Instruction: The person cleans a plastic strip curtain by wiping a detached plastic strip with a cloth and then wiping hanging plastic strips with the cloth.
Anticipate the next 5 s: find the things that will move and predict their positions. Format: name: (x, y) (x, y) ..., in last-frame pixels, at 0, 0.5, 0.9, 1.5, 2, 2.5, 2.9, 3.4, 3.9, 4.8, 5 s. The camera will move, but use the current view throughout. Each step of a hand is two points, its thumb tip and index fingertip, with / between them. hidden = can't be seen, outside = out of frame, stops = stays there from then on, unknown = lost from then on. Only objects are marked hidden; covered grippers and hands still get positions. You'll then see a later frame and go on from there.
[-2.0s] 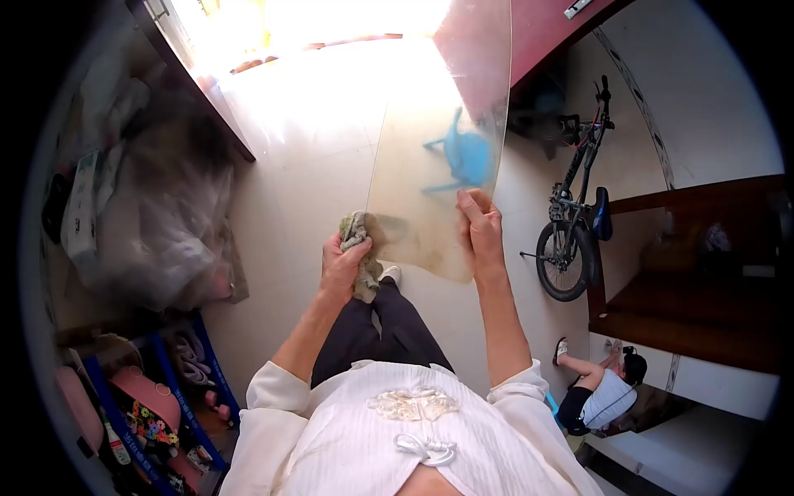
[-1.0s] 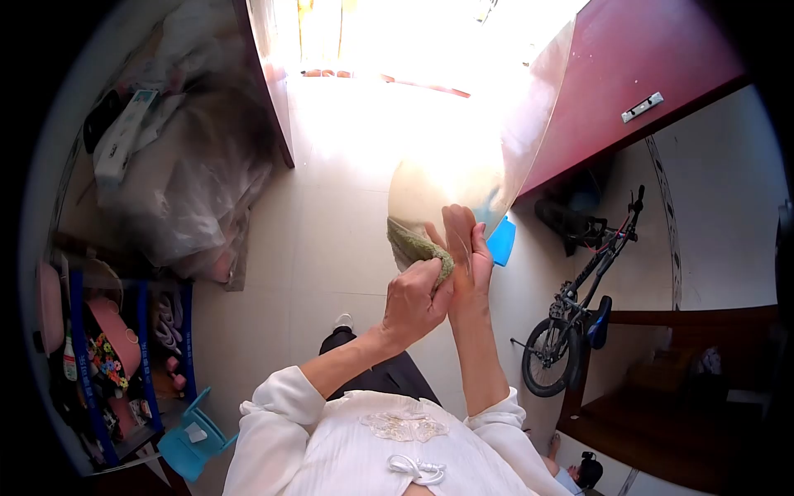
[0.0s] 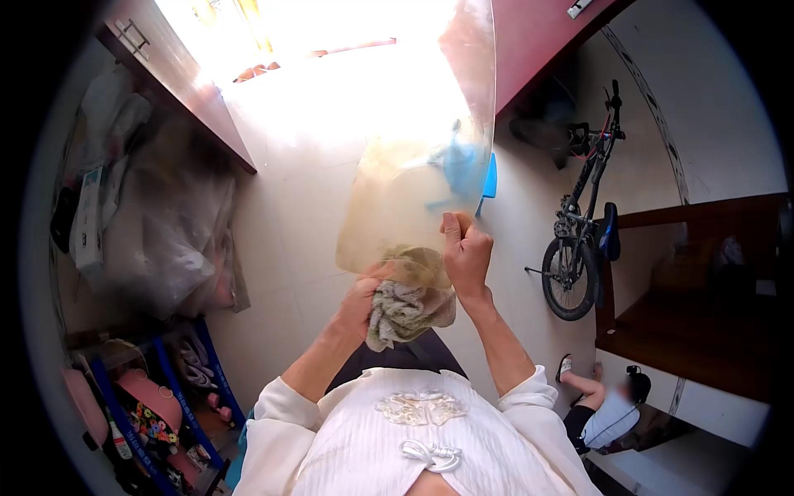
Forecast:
translucent plastic curtain strip: (428, 149) (421, 155) (392, 165) (428, 167) (412, 172) (416, 178) (427, 193) (426, 194) (395, 173) (423, 172) (423, 163)
grey-green cloth: (407, 301) (384, 291) (392, 310) (379, 314) (408, 320) (393, 334) (385, 340) (370, 349) (389, 324) (377, 295) (390, 295)
left hand: (394, 259)/(408, 254) (406, 293)/(410, 267) (402, 295)/(406, 291) (367, 279)/(377, 266) (417, 315)/(424, 298) (405, 321)/(407, 301) (390, 332)/(395, 303) (363, 315)/(370, 292) (397, 305)/(407, 299) (384, 277)/(396, 266) (430, 311)/(429, 303)
right hand: (443, 212)/(444, 229) (449, 214)/(451, 227) (426, 230)/(428, 243) (440, 239)/(437, 251) (444, 254)/(441, 268) (441, 261)/(435, 271) (456, 270)/(450, 284) (458, 273)/(450, 285) (477, 298)/(449, 272) (422, 287)/(416, 297) (422, 300)/(424, 291)

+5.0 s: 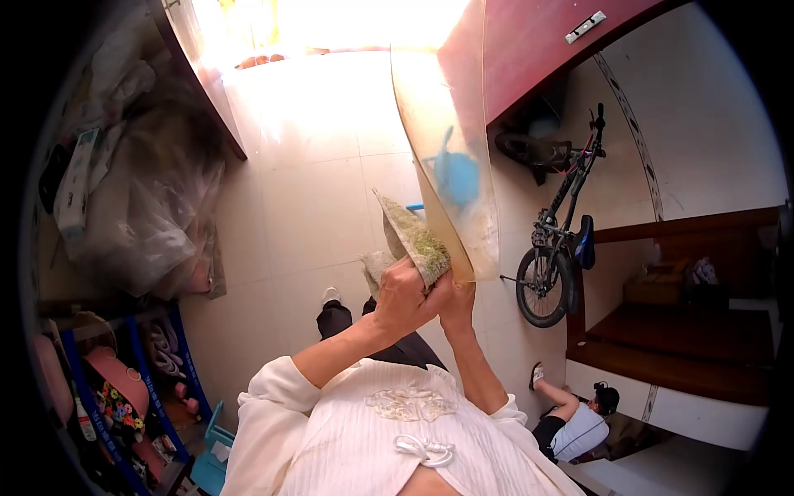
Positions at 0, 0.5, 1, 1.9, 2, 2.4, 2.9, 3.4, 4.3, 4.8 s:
translucent plastic curtain strip: (447, 136) (455, 134) (487, 142) (494, 148) (516, 145) (517, 150) (500, 141) (489, 148) (507, 156) (450, 136)
grey-green cloth: (409, 246) (428, 214) (395, 186) (434, 232) (426, 233) (410, 232) (432, 246) (468, 266) (427, 292) (429, 305)
left hand: (447, 262)/(444, 255) (468, 216)/(442, 224) (416, 159)/(401, 168) (464, 214)/(447, 224) (487, 234)/(467, 242) (427, 224)/(422, 237) (469, 273)/(463, 275) (476, 273)/(476, 272) (452, 262)/(449, 268) (447, 276)/(444, 287)
right hand: (434, 258)/(435, 251) (448, 255)/(435, 269) (478, 261)/(469, 289) (503, 256)/(491, 284) (515, 255)/(501, 283) (542, 255)/(529, 282) (528, 245)/(513, 272) (506, 255)/(490, 278) (510, 273)/(499, 295) (457, 263)/(451, 282)

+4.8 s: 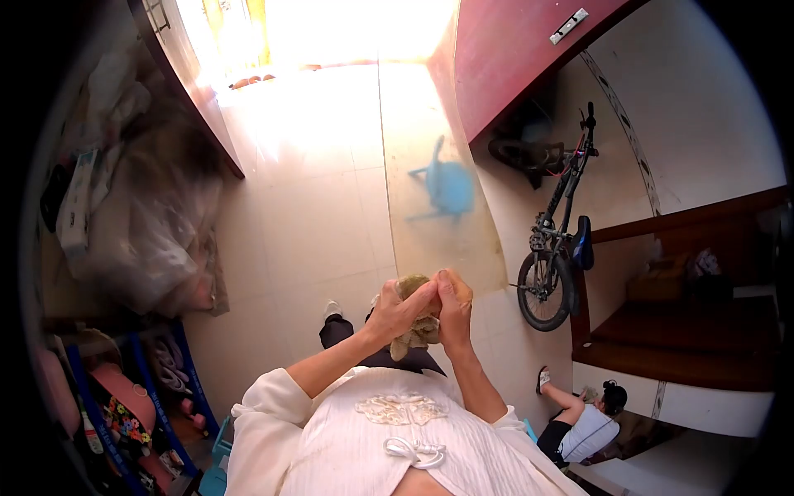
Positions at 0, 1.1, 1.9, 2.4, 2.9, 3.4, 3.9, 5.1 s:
translucent plastic curtain strip: (428, 149) (452, 171) (468, 180) (501, 178) (488, 148) (470, 135) (476, 171) (521, 187)
grey-green cloth: (416, 315) (408, 320) (424, 302) (422, 283) (435, 184) (421, 124) (431, 166) (472, 208)
left hand: (432, 286)/(430, 297) (429, 304)/(424, 311) (434, 278)/(428, 292) (408, 269)/(421, 258) (427, 153)/(447, 155) (435, 101)/(439, 102) (440, 155)/(438, 165) (486, 212)/(481, 205)
right hand: (441, 273)/(437, 291) (443, 285)/(438, 298) (456, 280)/(450, 291) (484, 271)/(478, 285) (484, 279)/(479, 294) (463, 274)/(458, 290) (455, 285)/(451, 300) (487, 303)/(478, 318)

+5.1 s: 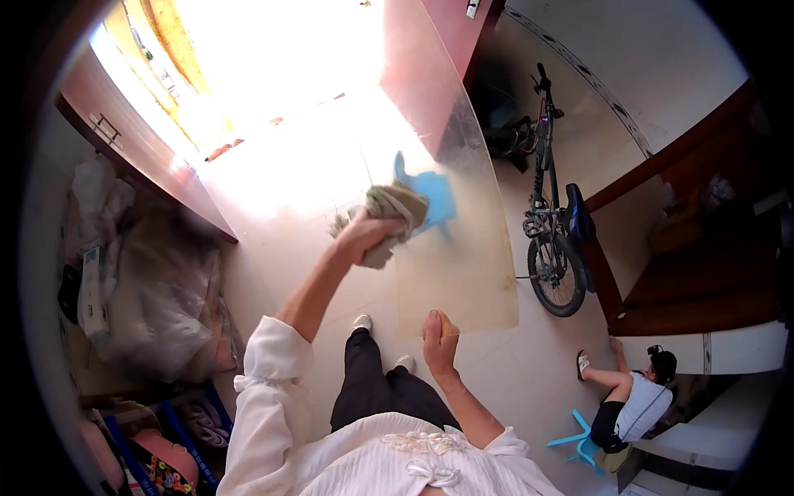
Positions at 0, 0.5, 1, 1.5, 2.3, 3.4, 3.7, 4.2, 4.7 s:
translucent plastic curtain strip: (437, 180) (432, 197) (435, 197) (357, 220) (340, 199) (384, 202) (379, 173) (405, 164) (364, 133)
grey-green cloth: (387, 221) (391, 249) (422, 337) (355, 332) (335, 337) (321, 312) (374, 352) (321, 305) (371, 213)
left hand: (401, 221)/(399, 214) (383, 233)/(396, 233) (431, 324)/(431, 315) (357, 319)/(360, 314) (312, 308)/(327, 299) (309, 294)/(321, 284) (359, 324)/(373, 320) (292, 282)/(304, 280) (311, 183)/(369, 190)
right hand: (432, 315)/(429, 333) (441, 318)/(439, 335) (455, 334)/(444, 342) (483, 295)/(448, 298) (365, 270)/(364, 288) (427, 290)/(430, 315) (421, 254)/(424, 280) (457, 269)/(465, 295) (443, 258)/(452, 282)

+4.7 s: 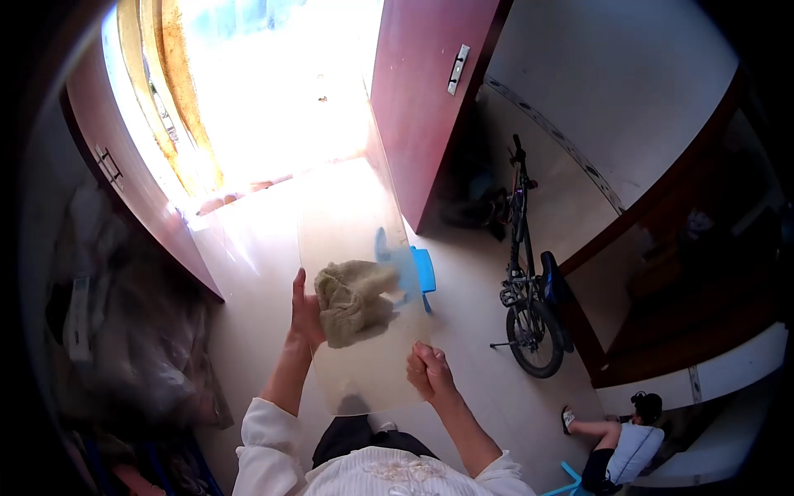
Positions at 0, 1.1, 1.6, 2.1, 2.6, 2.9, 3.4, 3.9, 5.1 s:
translucent plastic curtain strip: (350, 229) (300, 200) (321, 200) (313, 187) (269, 196) (263, 222) (267, 201) (267, 204) (276, 195)
grey-green cloth: (355, 301) (316, 304) (319, 286) (346, 283) (364, 296) (340, 254) (326, 119) (302, 112) (325, 226)
left hand: (302, 273)/(353, 280) (293, 290)/(303, 269) (308, 242)/(315, 234) (286, 220)/(292, 213) (230, 254)/(242, 252) (224, 295)/(237, 303) (252, 332)/(264, 339) (260, 337)/(271, 344) (251, 350)/(263, 359)
right hand: (417, 342)/(426, 363) (321, 301)/(327, 282) (327, 295)/(309, 299) (350, 278)/(341, 272) (351, 288)/(346, 275) (333, 238)/(330, 231) (315, 103)/(315, 100) (297, 91)/(299, 88) (339, 210)/(324, 205)

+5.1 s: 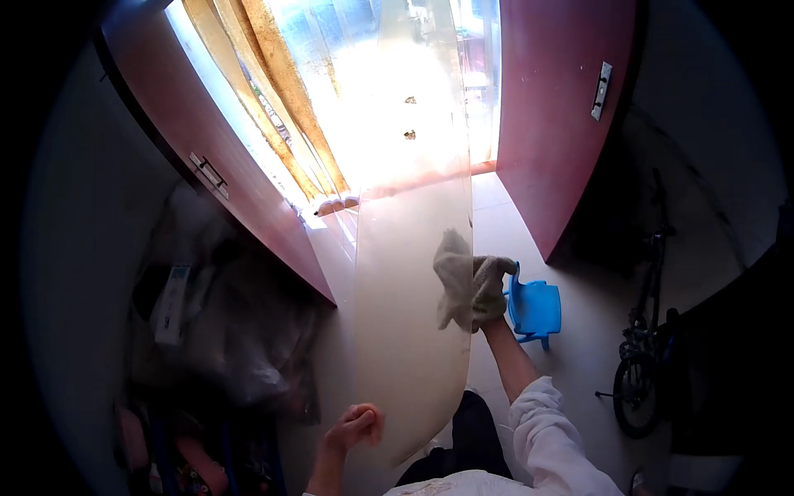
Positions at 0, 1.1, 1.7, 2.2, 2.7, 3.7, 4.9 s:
translucent plastic curtain strip: (414, 242) (406, 270) (405, 315) (409, 302) (404, 323) (408, 349) (395, 366)
grey-green cloth: (470, 283) (445, 323) (440, 423) (467, 260) (462, 300) (463, 445) (456, 451)
left hand: (367, 411)/(378, 421) (378, 393)/(390, 400) (378, 404)/(384, 413) (393, 401)/(394, 415) (387, 415)/(390, 427) (380, 410)/(381, 422) (368, 407)/(371, 422)
right hand: (488, 266)/(470, 258) (442, 309)/(441, 289) (435, 416)/(432, 403) (452, 262)/(451, 244) (447, 299)/(449, 280) (468, 432)/(470, 421) (457, 428)/(465, 421)

